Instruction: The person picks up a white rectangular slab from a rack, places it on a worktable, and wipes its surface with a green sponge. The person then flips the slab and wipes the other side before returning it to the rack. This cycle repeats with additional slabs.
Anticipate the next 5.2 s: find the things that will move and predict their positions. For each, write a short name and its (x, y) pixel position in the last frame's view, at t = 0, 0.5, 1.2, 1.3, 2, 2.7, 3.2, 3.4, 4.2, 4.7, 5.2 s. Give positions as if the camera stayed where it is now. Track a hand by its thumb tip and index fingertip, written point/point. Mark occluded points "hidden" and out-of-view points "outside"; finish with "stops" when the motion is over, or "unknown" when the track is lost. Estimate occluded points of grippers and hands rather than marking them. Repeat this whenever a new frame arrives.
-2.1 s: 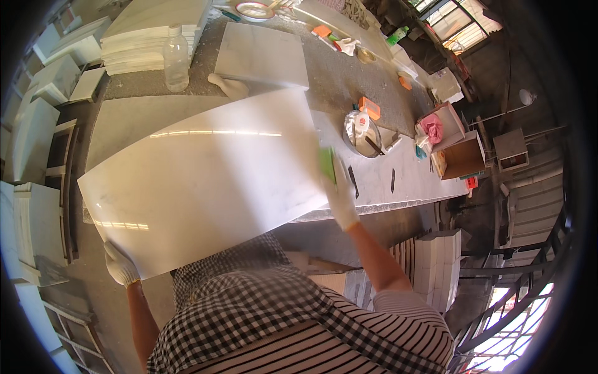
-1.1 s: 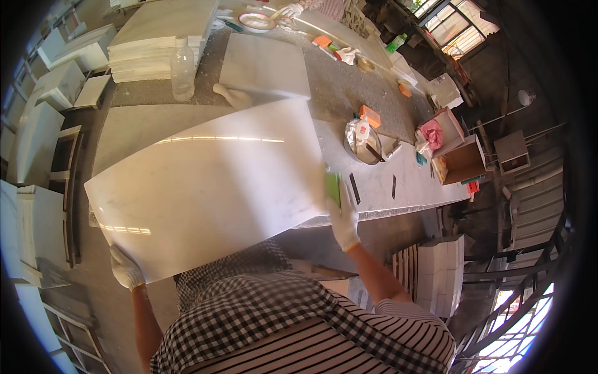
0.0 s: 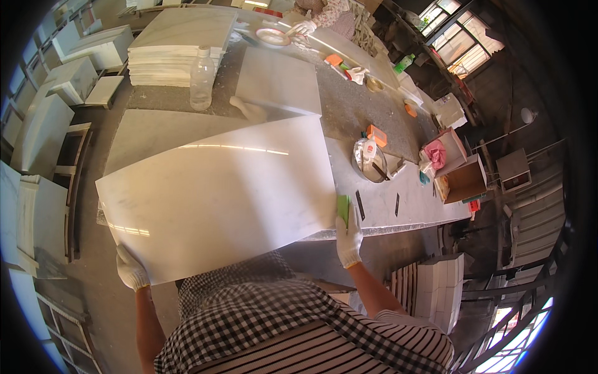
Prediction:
white marble slab: (225, 199) (221, 197) (214, 200) (214, 199) (211, 201) (203, 202) (197, 199) (200, 199) (218, 198) stops
green sponge: (343, 209) (318, 112) (201, 127) (283, 107) (98, 175) (77, 188) (116, 164) (78, 185) (238, 111) (305, 108) hidden
left hand: (118, 244)/(126, 246) (120, 243)/(127, 246) (122, 242)/(133, 249) (123, 242)/(135, 250) (126, 242)/(137, 249) (129, 241)/(140, 250) (130, 241)/(141, 248) (131, 242)/(139, 248) (122, 240)/(129, 244) stops
right hand: (338, 215)/(348, 197) (316, 121)/(323, 103) (213, 142)/(209, 128) (281, 111)/(284, 100) (121, 173)/(121, 160) (99, 182)/(98, 169) (143, 155)/(145, 141) (95, 175)/(100, 165) (262, 113)/(260, 102) (301, 106)/(303, 103) (330, 130)/(338, 120)

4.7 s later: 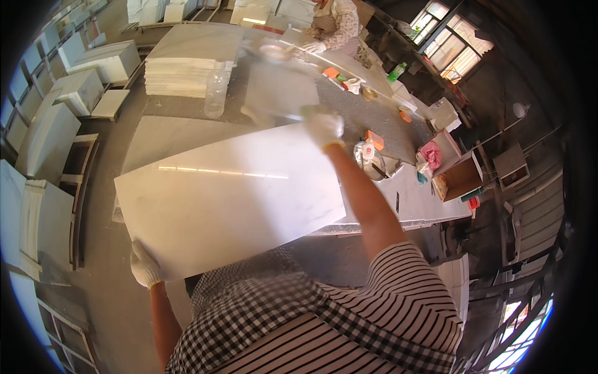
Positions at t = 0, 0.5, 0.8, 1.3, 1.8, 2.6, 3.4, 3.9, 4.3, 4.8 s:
white marble slab: (232, 199) (230, 196) (229, 199) (233, 200) (235, 199) (230, 198) (227, 199) (221, 201) stops
green sponge: (309, 113) hidden hidden hidden (330, 159) stops
left hand: (134, 240)/(140, 246) (134, 239)/(143, 247) (134, 239)/(144, 250) (137, 242)/(146, 251) (138, 243)/(147, 251) (134, 241)/(142, 249) (131, 240)/(137, 248) (129, 238)/(137, 252) (133, 236)/(127, 245) (222, 238)/(223, 239)
right hand: (305, 114)/(306, 111) (332, 136)/(338, 127) (304, 132)/(308, 115) (166, 181)/(168, 153) (125, 227)/(118, 195) (316, 164)/(324, 142) (287, 218)/(289, 200) (336, 174)/(313, 163) (299, 172)/(270, 163) (240, 174)/(195, 184)

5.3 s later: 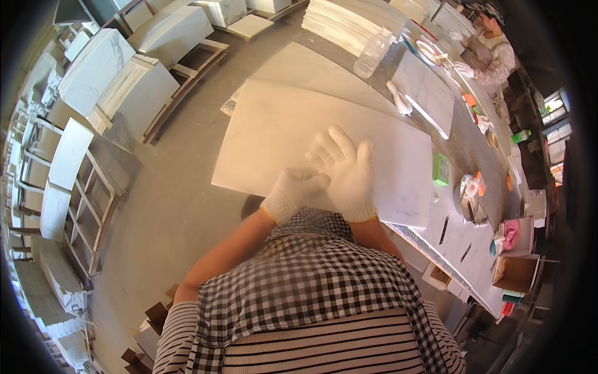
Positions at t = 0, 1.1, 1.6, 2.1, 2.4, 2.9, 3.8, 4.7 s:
white marble slab: (325, 151) (325, 151) (325, 151) (331, 154) (337, 151) stops
left hand: (325, 180)/(324, 187) (171, 159)/(165, 153) (199, 143)/(196, 147) (229, 135)/(225, 151) (230, 137)/(229, 151) (229, 138)/(231, 149) (229, 139)/(230, 152) (227, 137)/(230, 145)
right hand: (370, 142)/(329, 130) (440, 172)/(428, 156) (436, 179)/(431, 170) (384, 178)/(393, 162) (282, 186)/(286, 155) (336, 114)/(348, 93) (373, 106)/(383, 92) (450, 152)/(445, 147)

